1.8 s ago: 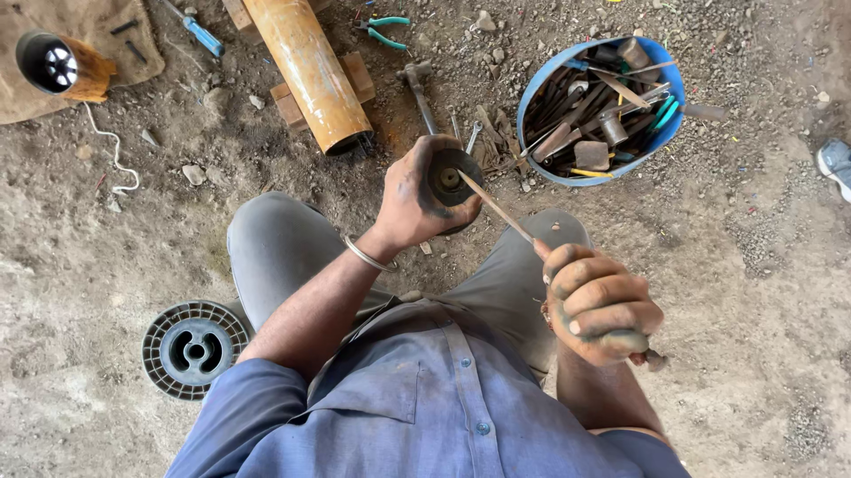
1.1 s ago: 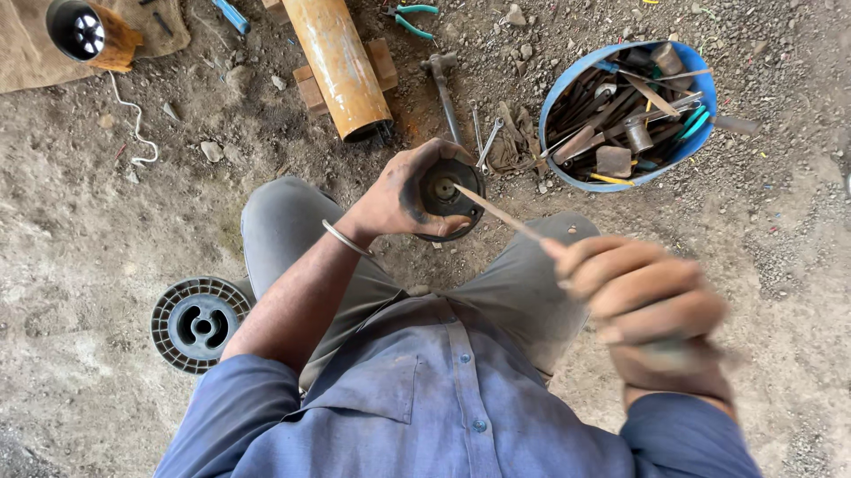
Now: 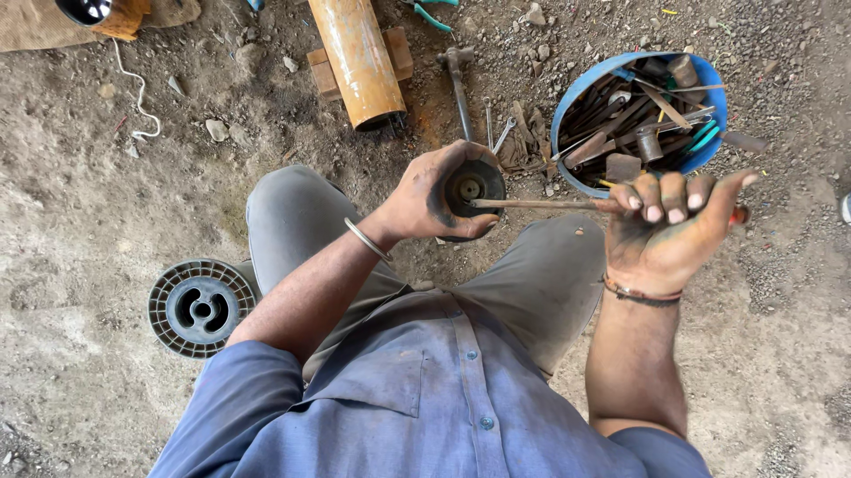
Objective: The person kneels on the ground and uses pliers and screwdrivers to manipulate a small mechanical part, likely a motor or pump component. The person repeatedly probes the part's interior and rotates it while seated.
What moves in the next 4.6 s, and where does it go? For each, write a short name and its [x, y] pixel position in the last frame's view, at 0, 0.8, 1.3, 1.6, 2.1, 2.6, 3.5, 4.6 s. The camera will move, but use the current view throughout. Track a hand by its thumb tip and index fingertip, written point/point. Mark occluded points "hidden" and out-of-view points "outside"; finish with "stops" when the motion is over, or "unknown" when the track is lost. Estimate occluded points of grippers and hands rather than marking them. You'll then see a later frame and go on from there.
dark round pump rotor assembly: [469, 190] [484, 185] [492, 197] [491, 189] [495, 191] [497, 200] [460, 185] [424, 164]
red-handled screwdriver: [601, 206] [611, 228] [621, 216] [619, 227] [623, 225] [713, 214] [511, 168] [511, 168]
left hand: [490, 222]/[492, 159] [513, 215]/[495, 148] [520, 221]/[502, 161] [521, 212]/[499, 153] [533, 206]/[494, 151] [516, 245]/[509, 159] [491, 206]/[464, 149] [448, 182]/[420, 120]
right hand: [762, 182]/[690, 217] [775, 238]/[697, 258] [797, 229]/[716, 244] [795, 248]/[716, 257] [787, 229]/[714, 246] outside/[801, 250] [605, 193]/[606, 189] [636, 146]/[639, 143]

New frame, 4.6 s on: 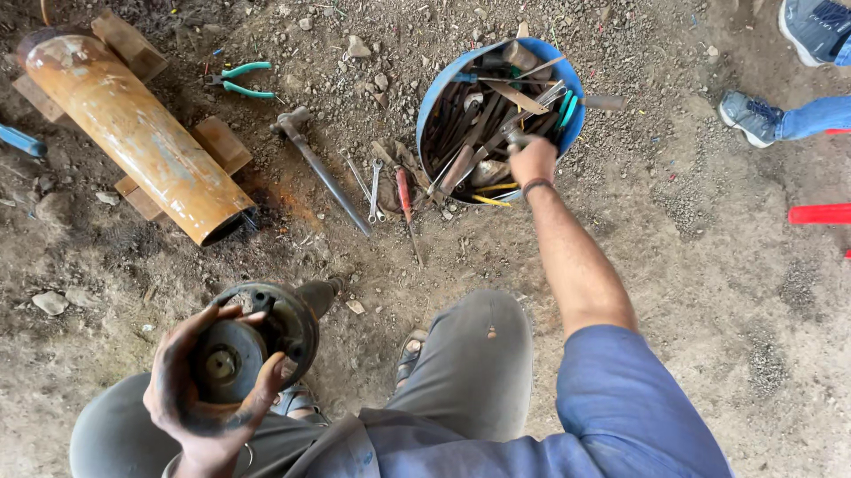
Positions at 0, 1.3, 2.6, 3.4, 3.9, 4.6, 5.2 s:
dark round pump rotor assembly: [239, 353] [302, 330] [300, 335] [306, 328] [308, 325] [300, 335] [302, 348]
green-handled screwdriver with yellow shaft: hidden [580, 258] [545, 354] [566, 347] [546, 336] [501, 379] [505, 376]
left hand: [282, 352]/[210, 308] [356, 349]/[288, 284] [354, 365]/[290, 291] [356, 350]/[294, 286] [360, 362]/[306, 288] [355, 365]/[279, 275] [357, 383]/[292, 292]
right hand: [513, 147]/[515, 141] [638, 223]/[626, 192] [765, 467]/[679, 395] [667, 406]/[631, 356] [623, 389]/[589, 340] [586, 442]/[533, 404] [584, 428]/[539, 395]

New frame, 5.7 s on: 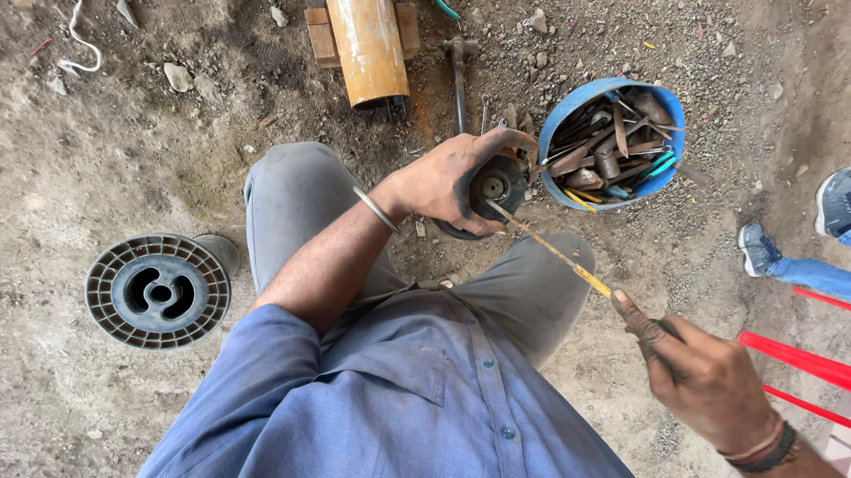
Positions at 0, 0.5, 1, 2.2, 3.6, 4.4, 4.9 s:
green-handled screwdriver with yellow shaft: [593, 281] [589, 292] [582, 299] [586, 300] [574, 288] [578, 285] [580, 295]
left hand: [500, 231]/[535, 145] [505, 242]/[535, 152] [510, 246]/[540, 150] [512, 249]/[544, 163] [495, 251]/[515, 109] [505, 255]/[529, 116] [509, 221]/[525, 200]
right hand: [651, 345]/[642, 324] [634, 364]/[623, 325] [623, 373]/[607, 332] [624, 367]/[621, 343] [622, 333]/[601, 312] [634, 325]/[606, 315] [626, 317]/[585, 299]

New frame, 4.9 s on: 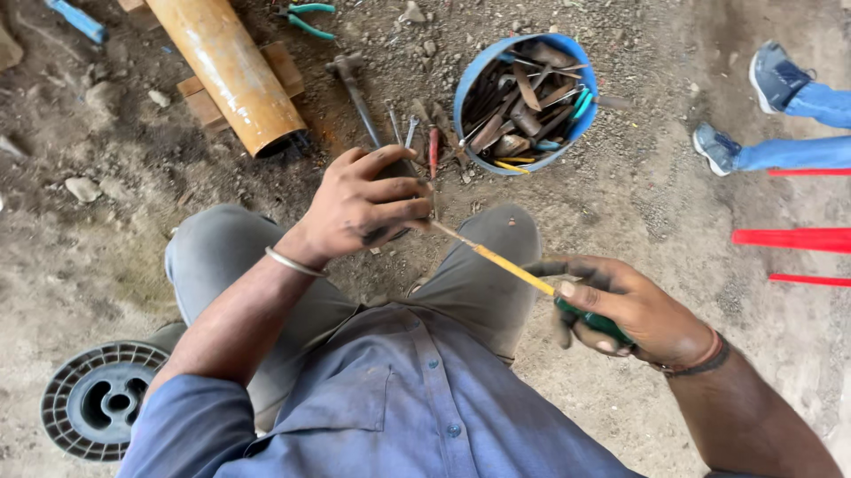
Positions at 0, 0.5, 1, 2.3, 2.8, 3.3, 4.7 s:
dark round pump rotor assembly: [390, 193] [385, 185] [382, 157] [410, 187] [405, 184] [414, 190] [420, 204]
green-handled screwdriver with yellow shaft: [521, 274] [520, 270] [521, 238] [519, 210] [526, 193] [552, 240] [573, 246]
worn wooden block: [511, 145] [511, 145] [513, 139] [814, 262] outside [773, 260] [838, 328]
left hand: [426, 230]/[432, 206] [423, 224]/[423, 203] [420, 206]/[416, 179] [428, 177]/[434, 162] [426, 168]/[431, 157] [452, 222]/[425, 128] [451, 206]/[462, 191]
right hand: [566, 282]/[531, 274] [539, 165]/[537, 162] [497, 140]/[522, 127] [758, 286]/[768, 243] [799, 300]/[796, 242] [734, 287]/[724, 223] [811, 381]/[792, 277]

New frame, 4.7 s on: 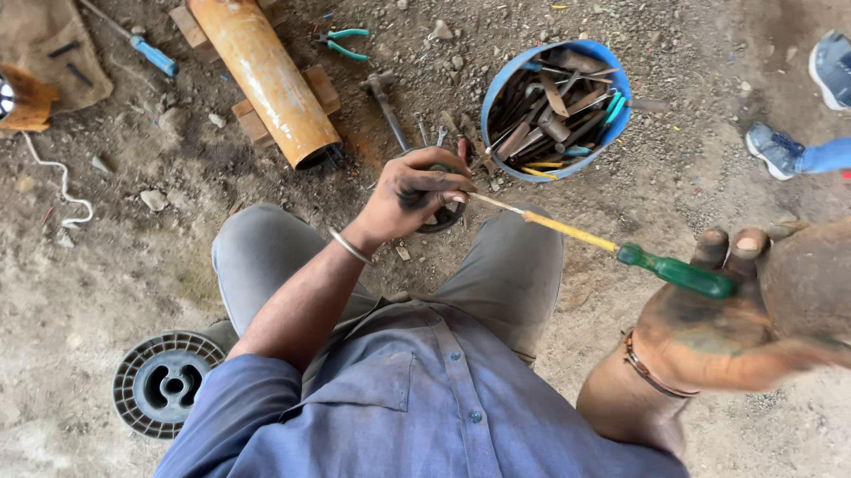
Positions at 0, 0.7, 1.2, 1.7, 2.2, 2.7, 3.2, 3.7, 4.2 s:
dark round pump rotor assembly: [435, 199] [430, 199] [425, 190] [421, 194] [421, 188] [437, 196] [430, 185] [430, 159] [437, 190]
green-handled screwdriver with yellow shaft: [578, 234] [571, 221] [563, 212] [529, 228] [527, 241] [571, 220] [575, 131] [550, 158] [549, 145]
worn wooden block: [808, 279] [748, 283] [771, 277] [804, 312] [596, 239] [632, 244] [612, 134] [568, 148] [570, 137]
left hand: [463, 201]/[473, 186] [453, 194]/[461, 179] [445, 190]/[451, 176] [434, 178]/[444, 166] [449, 193]/[452, 169] [444, 185]/[442, 143] [399, 139]/[401, 107] [405, 130]/[412, 102] [400, 189]/[405, 148]
right hand: [829, 363]/[810, 260] [784, 354]/[784, 283] [833, 372]/[772, 314] [830, 352]/[805, 274] [626, 252]/[602, 213] [648, 262]/[621, 224] [613, 123]/[618, 114] [564, 131]/[568, 134] [461, 181]/[455, 155]

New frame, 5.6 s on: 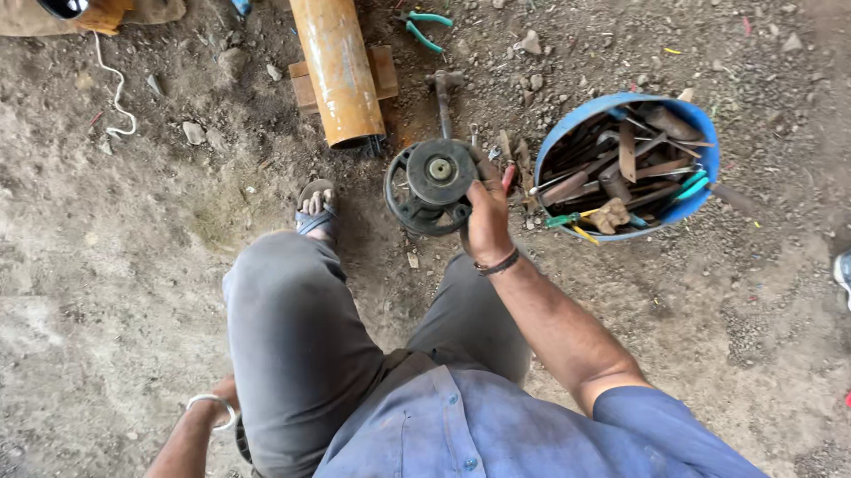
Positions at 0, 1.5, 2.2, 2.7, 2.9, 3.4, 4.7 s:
dark round pump rotor assembly: [437, 178] [449, 172] [458, 150] [477, 164] [479, 169] [548, 175] [485, 183]
left hand: [264, 412]/[264, 398] [461, 130]/[450, 120] [466, 111]/[443, 121] [510, 137]/[489, 116] [509, 131]/[482, 121] [571, 134]/[519, 113] [481, 131]/[492, 147]
right hand: [470, 175]/[460, 149] [496, 179]/[502, 154] [524, 146]/[501, 140] [545, 162]/[521, 150] [542, 167]/[525, 152] [606, 177]/[590, 161] [544, 194]/[532, 183]

